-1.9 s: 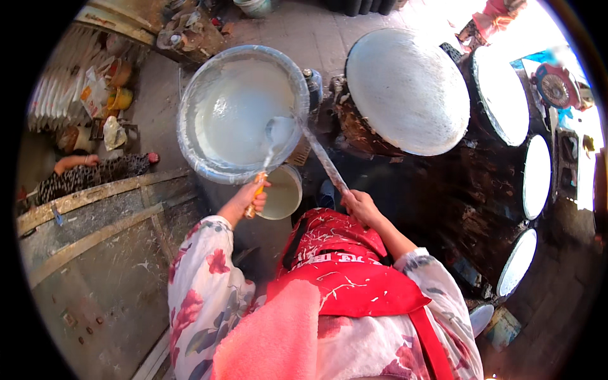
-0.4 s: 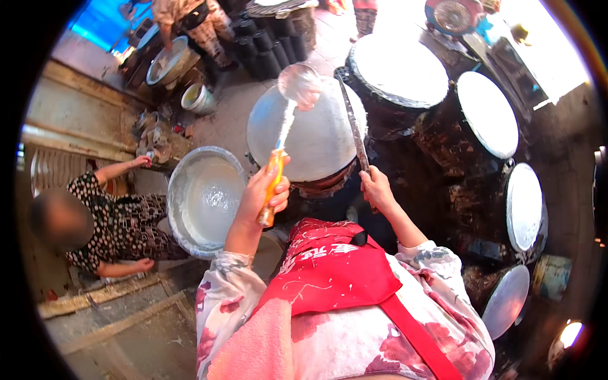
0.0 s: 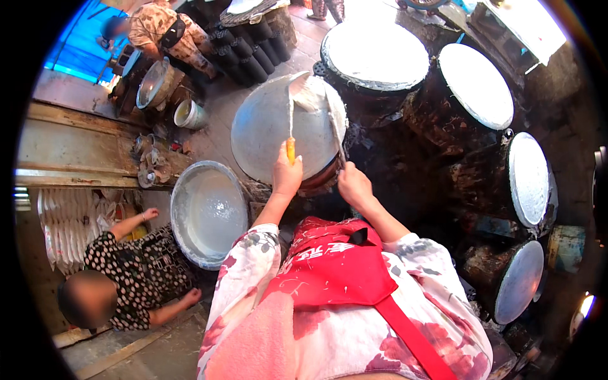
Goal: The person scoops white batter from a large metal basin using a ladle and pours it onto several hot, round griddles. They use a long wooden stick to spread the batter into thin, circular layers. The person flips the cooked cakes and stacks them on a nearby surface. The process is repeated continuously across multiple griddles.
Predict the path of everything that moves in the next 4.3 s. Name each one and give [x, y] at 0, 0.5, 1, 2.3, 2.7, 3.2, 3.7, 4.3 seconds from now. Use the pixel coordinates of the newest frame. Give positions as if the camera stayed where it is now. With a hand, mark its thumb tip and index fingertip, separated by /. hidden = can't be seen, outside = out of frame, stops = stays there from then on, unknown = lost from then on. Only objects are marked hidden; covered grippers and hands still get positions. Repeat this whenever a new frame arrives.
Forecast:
metal ladle with orange handle: [291, 128] [258, 133] [240, 154] [231, 204] [231, 210] [237, 214] [265, 197] [234, 200]
long wooden spreading stick: [335, 131] [300, 119] [310, 97] [271, 138] [273, 139] [286, 148] [349, 146] [300, 185]
left hand: [299, 155]/[285, 138] [272, 162]/[256, 149] [260, 181]/[244, 171] [253, 229]/[248, 224] [254, 234]/[249, 229] [261, 238]/[253, 231] [280, 241]/[266, 224] [245, 228]/[248, 220]
right hand: [342, 170]/[347, 171] [325, 156]/[327, 154] [333, 135]/[334, 134] [325, 136]/[324, 134] [328, 132]/[325, 130] [344, 136]/[342, 135] [392, 185]/[395, 184] [344, 207]/[350, 209]

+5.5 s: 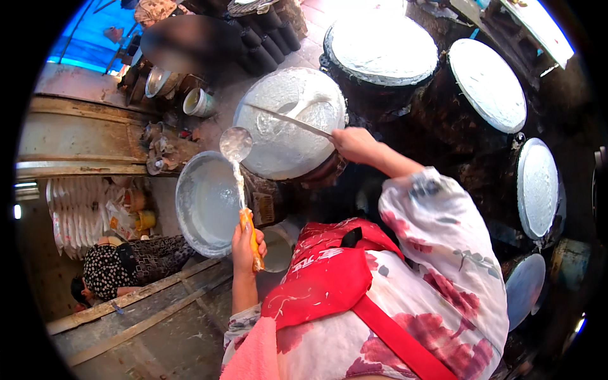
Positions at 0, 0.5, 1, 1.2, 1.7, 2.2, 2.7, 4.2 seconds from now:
metal ladle with orange handle: [241, 195] [246, 196] [240, 197] [236, 190] [239, 189] [213, 213] [196, 242] [235, 230]
long wooden spreading stick: [293, 122] [321, 115] [299, 113] [304, 135] [308, 131] [213, 181] [265, 183] [278, 191]
left hand: [245, 222]/[253, 214] [250, 223]/[257, 215] [246, 222]/[252, 217] [244, 212]/[247, 212] [246, 211]/[249, 209] [211, 232]/[223, 222] [200, 258]/[206, 250] [235, 242]/[240, 240]
right hand: [342, 135]/[346, 137] [346, 142]/[348, 141] [341, 137]/[341, 135] [349, 149]/[352, 149] [328, 173]/[332, 176] [267, 214]/[272, 212] [314, 191]/[316, 189] [316, 223]/[324, 223]

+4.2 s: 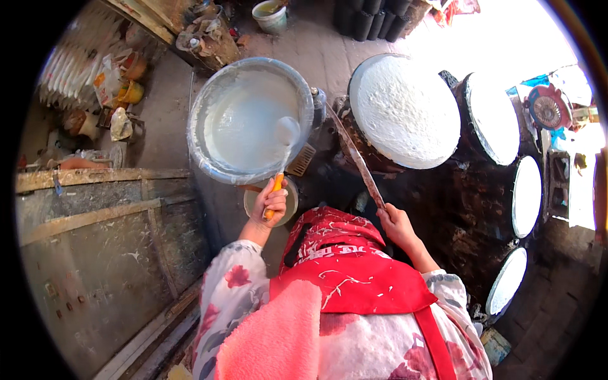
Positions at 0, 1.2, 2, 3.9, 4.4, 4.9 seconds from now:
metal ladle with orange handle: [282, 166] [277, 131] [487, 349] [486, 327] [489, 337] [496, 323]
long wooden spreading stick: [357, 159] [389, 166] [442, 350] [438, 362] [451, 356] [461, 345]
left hand: [271, 180]/[284, 181] [264, 149]/[283, 154] [487, 344]/[480, 347] [482, 322]/[484, 320] [485, 329]/[486, 328] [492, 318]/[491, 316]
right hand: [380, 212]/[383, 216] [389, 223]/[385, 227] [426, 340]/[421, 335] [431, 354]/[429, 353] stops

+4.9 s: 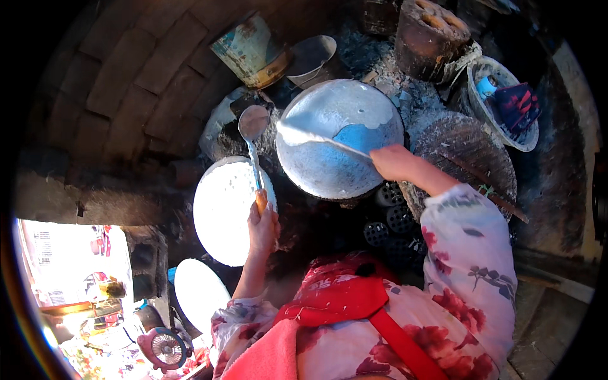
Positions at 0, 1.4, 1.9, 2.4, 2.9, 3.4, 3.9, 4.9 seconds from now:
metal ladle with orange handle: [257, 174] [268, 199] [281, 198] [280, 208] [286, 210] [282, 208] [289, 202] [278, 216]
long wooden spreading stick: [328, 141] [359, 179] [364, 171] [373, 161] [380, 114] [392, 136] [350, 139] [293, 164]
left hand: [270, 203]/[268, 194] [282, 234]/[278, 220] [291, 233]/[290, 220] [290, 233]/[291, 224] [289, 241]/[292, 231] [285, 237]/[290, 229] [290, 226]/[295, 221] [273, 234]/[290, 226]
right hand: [383, 162]/[385, 162] [371, 221]/[372, 225] [383, 221]/[386, 223] [405, 199]/[407, 201] [409, 148]/[411, 150] [405, 175]/[407, 174] [394, 169]/[392, 167] [337, 221]/[343, 219]

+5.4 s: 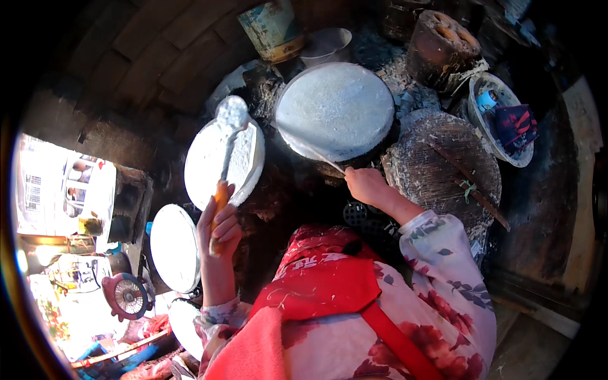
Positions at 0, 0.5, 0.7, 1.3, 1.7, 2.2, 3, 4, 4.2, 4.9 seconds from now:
metal ladle with orange handle: [224, 171] [200, 270] [203, 287] [192, 315] [193, 312] [209, 265] [198, 205] [222, 158] [207, 162] [188, 194]
long wooden spreading stick: [312, 150] [369, 114] [312, 160] [181, 199] [165, 170] [516, 62] [408, 121] [257, 153] [247, 147] [226, 148]
thin round cooked pancake: [220, 164] [220, 164] [220, 164] [220, 164] [224, 162] [398, 78] [457, 175] stops
left hand: [211, 198]/[230, 185] [198, 288]/[207, 275] [204, 305]/[211, 292] [200, 332]/[201, 318] [201, 332]/[205, 320] [202, 287]/[212, 274] [205, 225]/[211, 219] [230, 184]/[218, 170] [216, 186]/[205, 174] [203, 216]/[190, 208]
right hand: [354, 174]/[358, 172] [373, 153]/[379, 155] [357, 179]/[363, 177] [216, 202]/[217, 193] [203, 176]/[207, 172] [464, 88]/[467, 81] [408, 176]/[408, 175] [269, 187]/[275, 188] [265, 180]/[271, 180] [254, 171]/[257, 169]

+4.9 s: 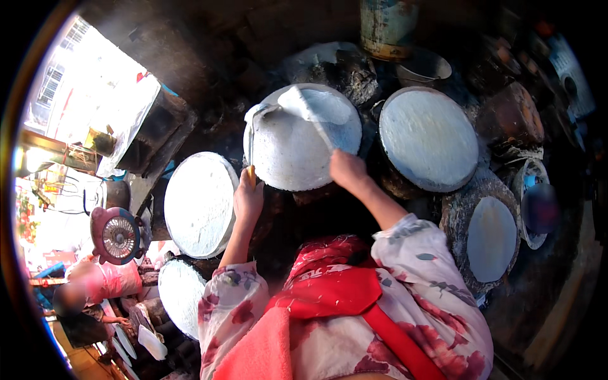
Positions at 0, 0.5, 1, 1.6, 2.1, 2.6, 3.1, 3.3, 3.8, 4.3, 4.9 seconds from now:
metal ladle with orange handle: [251, 152] [243, 182] [238, 180] [237, 205] [266, 222] [249, 204] [246, 215] [249, 214] [254, 207] [259, 204] [261, 212]
long wooden spreading stick: [315, 122] [314, 114] [289, 137] [311, 120] [338, 172] [285, 191] [326, 171] [326, 192] [346, 155] [347, 135] [315, 140]
left hand: [261, 184]/[246, 168] [258, 211]/[245, 199] [253, 213]/[250, 205] [250, 228]/[252, 223] [280, 249]/[273, 239] [264, 239]/[258, 225] [259, 244]/[259, 233] [261, 242]/[261, 231] [262, 234]/[266, 227] [266, 229]/[269, 223] [266, 235]/[272, 232]
right hand: [339, 160]/[339, 159] [339, 151]/[340, 151] [337, 158]/[336, 157] [345, 132]/[349, 132] [393, 177]/[396, 175] [326, 213]/[331, 216] [352, 206]/[353, 212] [351, 215]/[354, 217] [373, 191]/[376, 198] [360, 168]/[363, 171] [343, 179]/[343, 178]

